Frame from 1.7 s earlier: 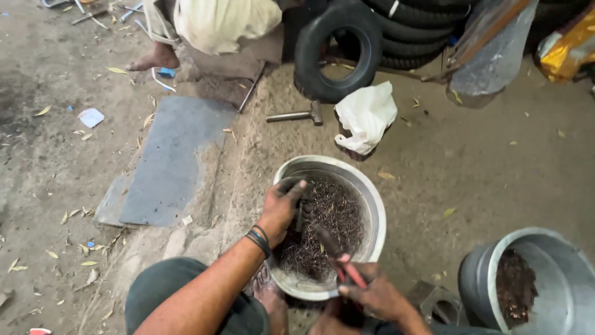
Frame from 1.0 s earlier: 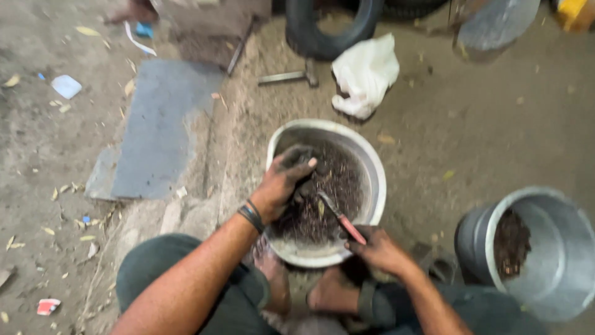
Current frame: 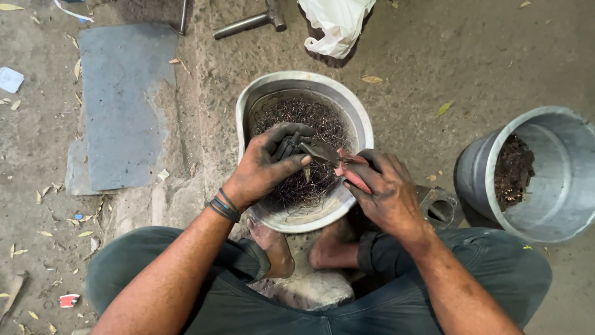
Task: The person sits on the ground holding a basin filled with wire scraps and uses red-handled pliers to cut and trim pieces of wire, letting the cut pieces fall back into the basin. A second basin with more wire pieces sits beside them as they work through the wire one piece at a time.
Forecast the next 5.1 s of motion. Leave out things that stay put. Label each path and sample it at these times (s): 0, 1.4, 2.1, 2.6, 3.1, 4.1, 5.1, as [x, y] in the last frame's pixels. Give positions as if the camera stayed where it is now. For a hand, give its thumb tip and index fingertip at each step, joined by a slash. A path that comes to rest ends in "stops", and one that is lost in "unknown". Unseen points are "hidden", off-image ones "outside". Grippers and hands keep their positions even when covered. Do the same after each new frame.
red-handled pliers: [340, 163] [334, 162] [321, 191] [337, 163] [339, 168] [332, 169] [328, 178]
small dark motor rotor with wire windings: [290, 146] [288, 149] [270, 158] [286, 146] [292, 146] [287, 145] [285, 148]
left hand: [306, 162]/[309, 133] [312, 158]/[300, 143] [294, 171]/[294, 149] [294, 164]/[299, 124] [308, 161]/[303, 132] [312, 157]/[289, 123] [308, 153]/[294, 138]
right hand: [348, 184]/[343, 164] [346, 186]/[339, 161] [313, 209]/[314, 196] [337, 189]/[341, 181] [345, 189]/[346, 173] [335, 188]/[335, 166] [332, 194]/[332, 176]

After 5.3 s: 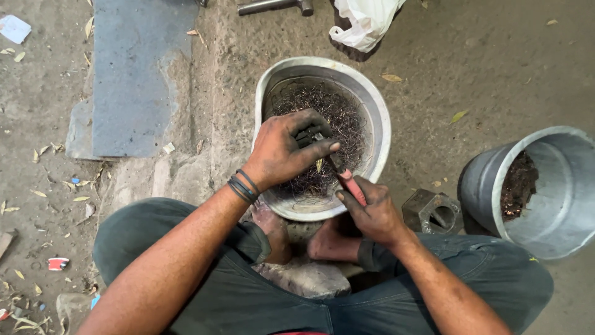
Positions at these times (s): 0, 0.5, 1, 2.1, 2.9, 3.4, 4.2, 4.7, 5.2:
red-handled pliers: [344, 174] [344, 188] [359, 162] [388, 172] [366, 160] [344, 162] [344, 143] [350, 152] [355, 150]
small dark motor rotor with wire windings: [307, 136] [318, 154] [323, 125] [289, 119] [322, 130] [311, 131] [293, 116] [310, 119] [321, 114]
left hand: [336, 149]/[323, 129] [345, 183]/[355, 149] [322, 143]/[335, 110] [306, 131]/[293, 106] [337, 133]/[336, 121] [307, 110]/[310, 116] [308, 120]/[310, 105] [324, 128]/[314, 98] [335, 129]/[326, 92]
right hand: [341, 193]/[344, 188] [343, 211]/[332, 183] [357, 186]/[357, 182] [377, 193]/[379, 171] [363, 182]/[369, 173] [343, 184]/[347, 162] [338, 158]/[343, 136] [345, 172]/[353, 149] [352, 169]/[356, 149]

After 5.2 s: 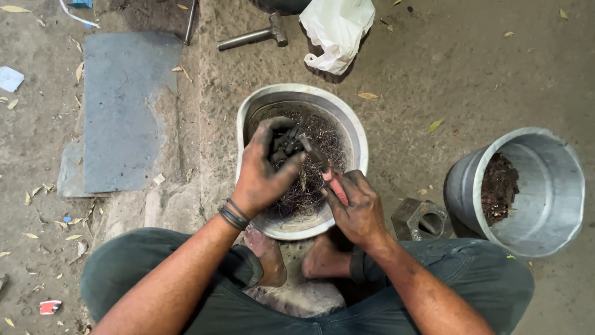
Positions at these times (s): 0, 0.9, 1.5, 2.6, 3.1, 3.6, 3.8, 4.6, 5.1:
red-handled pliers: [326, 173] [322, 185] [317, 177] [325, 175] [340, 159] [350, 157] [349, 176] [336, 177] [335, 175]
small dark motor rotor with wire windings: [286, 144] [283, 151] [280, 150] [288, 149] [301, 139] [308, 135] [294, 145] [293, 150] [289, 151]
left hand: [301, 156]/[289, 124] [263, 126]/[293, 144] [267, 133]/[284, 141] [268, 130]/[295, 135] [297, 115]/[307, 112] [310, 155]/[307, 120] [309, 161]/[300, 127] [306, 160]/[302, 139] [308, 165]/[292, 140]
right hand: [326, 191]/[328, 172] [322, 213]/[313, 197] [318, 198]/[322, 178] [322, 199]/[325, 182] [332, 169]/[334, 152] [327, 160]/[331, 144] [344, 195]/[344, 178] [335, 202]/[340, 189] [333, 197]/[339, 171]

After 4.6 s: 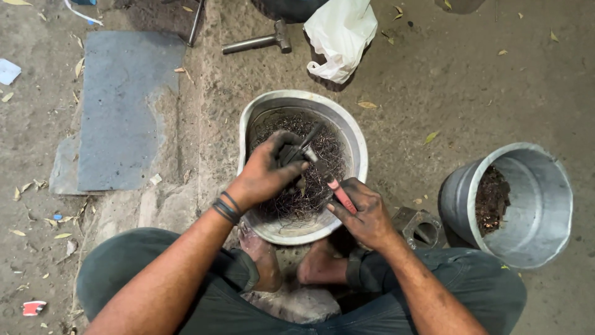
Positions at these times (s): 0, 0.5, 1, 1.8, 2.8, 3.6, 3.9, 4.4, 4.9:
red-handled pliers: [333, 183] [332, 182] [346, 180] [339, 183] [341, 181] [318, 194] [319, 190] [328, 183] [327, 188]
small dark motor rotor with wire windings: [292, 155] [288, 156] [301, 159] [309, 166] [310, 152] [295, 167] [297, 164] [292, 145] [295, 152]
left hand: [305, 166]/[301, 145] [306, 171]/[291, 146] [314, 174]/[314, 149] [312, 163]/[312, 166] [304, 183]/[317, 127] [311, 169]/[295, 119] [304, 169]/[291, 133] [272, 128]/[298, 140] [283, 130]/[303, 146]
right hand: [331, 208]/[337, 195] [330, 203]/[336, 178] [343, 205]/[342, 189] [339, 207]/[340, 193] [341, 207]/[341, 211] [314, 211]/[316, 188] [320, 209]/[317, 185] [324, 205]/[328, 185] [325, 213]/[327, 198]

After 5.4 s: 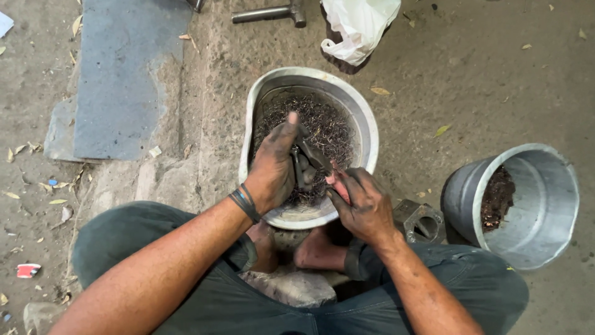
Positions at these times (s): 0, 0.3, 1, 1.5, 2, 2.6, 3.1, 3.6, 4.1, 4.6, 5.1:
red-handled pliers: [332, 176] [334, 194] [344, 171] [334, 169] [344, 192] [346, 177] [352, 162] [353, 167] [347, 163] [342, 165] [333, 177]
small dark motor rotor with wire windings: [296, 144] [306, 150] [305, 147] [295, 150] [311, 157] [316, 134] [311, 129] [303, 138] [307, 143] [305, 141] [308, 145]
left hand: [289, 116]/[303, 131] [305, 127]/[316, 148] [299, 120]/[317, 152] [289, 122]/[305, 146] [316, 142]/[325, 148] [327, 142]/[327, 121] [321, 132]/[326, 122] [317, 132]/[319, 129] [330, 159]/[317, 129] [327, 158]/[304, 123] [337, 160]/[301, 116]
right hand: [331, 194]/[340, 175] [334, 220]/[335, 215] [341, 195]/[345, 170] [336, 193]/[338, 173] [360, 216]/[333, 199] [347, 203]/[344, 206] [348, 181]/[356, 171] [347, 183]/[353, 153] [345, 181]/[351, 161] [338, 187]/[346, 165] [326, 196]/[331, 177]

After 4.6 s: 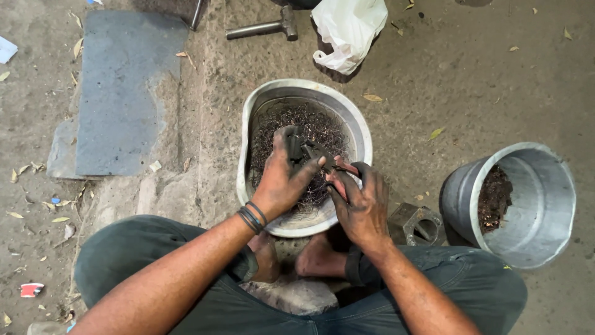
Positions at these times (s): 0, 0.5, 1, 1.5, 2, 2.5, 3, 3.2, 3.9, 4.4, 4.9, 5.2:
red-handled pliers: [334, 169] [325, 182] [339, 205] [344, 214] [348, 182] [344, 179] [331, 182] [323, 185] [328, 183] [334, 175] [336, 177] [328, 182]
small dark motor rotor with wire windings: [295, 148] [298, 151] [302, 170] [308, 175] [309, 160] [298, 154] [298, 156] [294, 152] [293, 149] [292, 147] [303, 143] [296, 153]
left hand: [317, 163]/[294, 130] [327, 165]/[290, 123] [316, 195]/[321, 152] [317, 204]/[329, 166] [319, 175]/[316, 138] [313, 163]/[299, 136] [309, 169]/[303, 140] [297, 161]/[294, 136] [304, 162]/[293, 132] [311, 158]/[294, 131] [316, 160]/[307, 129] [304, 130]/[318, 135]
right hand: [331, 192]/[337, 169] [319, 201]/[323, 182] [354, 229]/[327, 217] [368, 235]/[346, 229] [343, 204]/[345, 197] [337, 201]/[337, 187] [329, 202]/[333, 191] [319, 210]/[326, 211] [325, 207]/[330, 205] [329, 199]/[333, 194] [333, 197]/[339, 180] [329, 202]/[335, 176]

